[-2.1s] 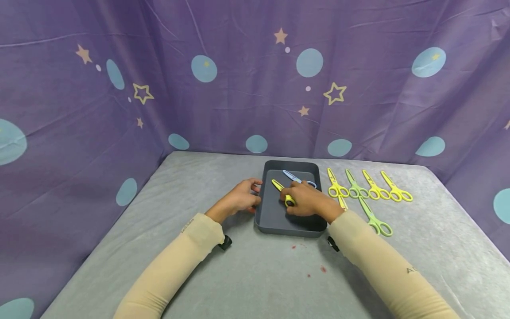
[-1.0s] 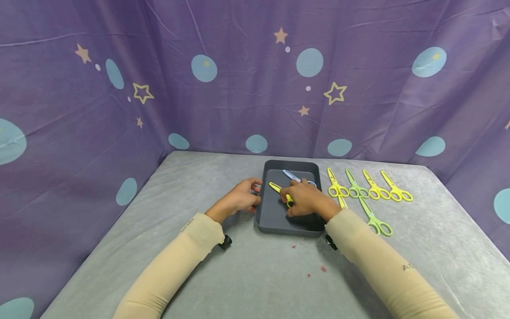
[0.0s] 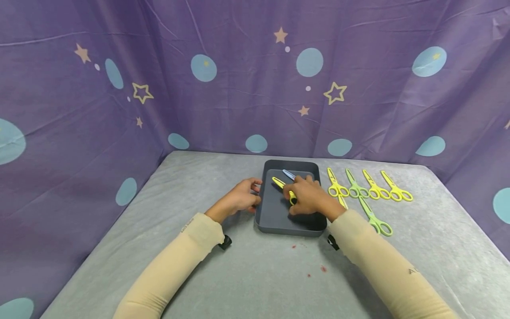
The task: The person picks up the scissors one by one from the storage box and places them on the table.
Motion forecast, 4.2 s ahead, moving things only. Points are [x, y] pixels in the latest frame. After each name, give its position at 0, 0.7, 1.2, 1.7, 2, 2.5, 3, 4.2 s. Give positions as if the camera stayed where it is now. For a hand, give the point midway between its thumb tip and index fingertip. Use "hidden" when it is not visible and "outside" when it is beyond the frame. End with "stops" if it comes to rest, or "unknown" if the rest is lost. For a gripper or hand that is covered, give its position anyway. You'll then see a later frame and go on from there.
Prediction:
yellow scissors: [288, 190] [297, 187] [315, 184] [335, 186] [347, 189] [369, 197] [388, 206] [396, 217]
right hand: [283, 206] [294, 202] [309, 201] [330, 202] [341, 205] [361, 212] [376, 220] [390, 233]

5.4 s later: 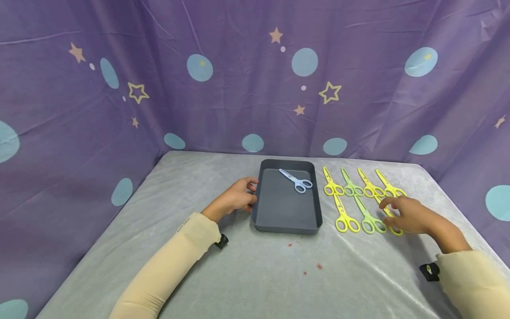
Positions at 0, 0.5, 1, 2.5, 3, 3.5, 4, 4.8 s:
light blue scissors: [296, 181] [296, 181] [296, 181] hidden hidden [290, 179] [284, 184] [281, 186]
right hand: [374, 216] [351, 198] [328, 190] [274, 184] unknown

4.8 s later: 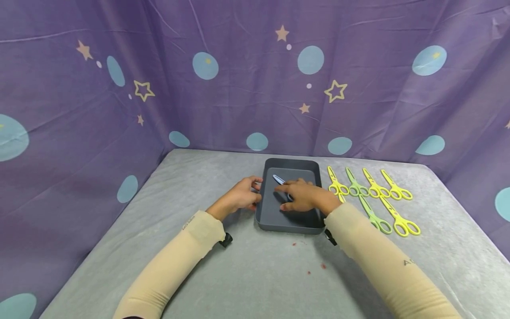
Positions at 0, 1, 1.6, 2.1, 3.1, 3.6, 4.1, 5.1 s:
light blue scissors: [285, 185] [286, 187] [286, 187] [286, 188] [290, 186] [302, 183] [320, 181] [375, 188]
right hand: [271, 199] [280, 201] [281, 201] [282, 204] [286, 200] [298, 199] [314, 197] [367, 205]

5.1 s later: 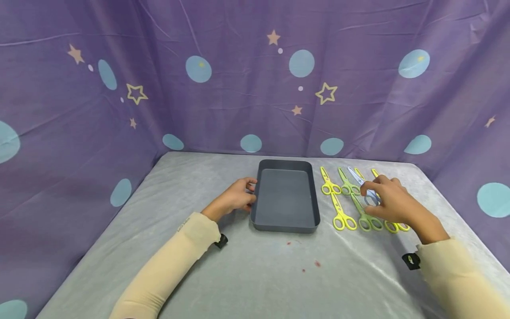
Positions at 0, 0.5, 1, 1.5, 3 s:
light blue scissors: [365, 187] [391, 197] [406, 204] [409, 211] [406, 214]
right hand: [358, 203] [382, 214] [395, 220] [401, 227] [396, 219]

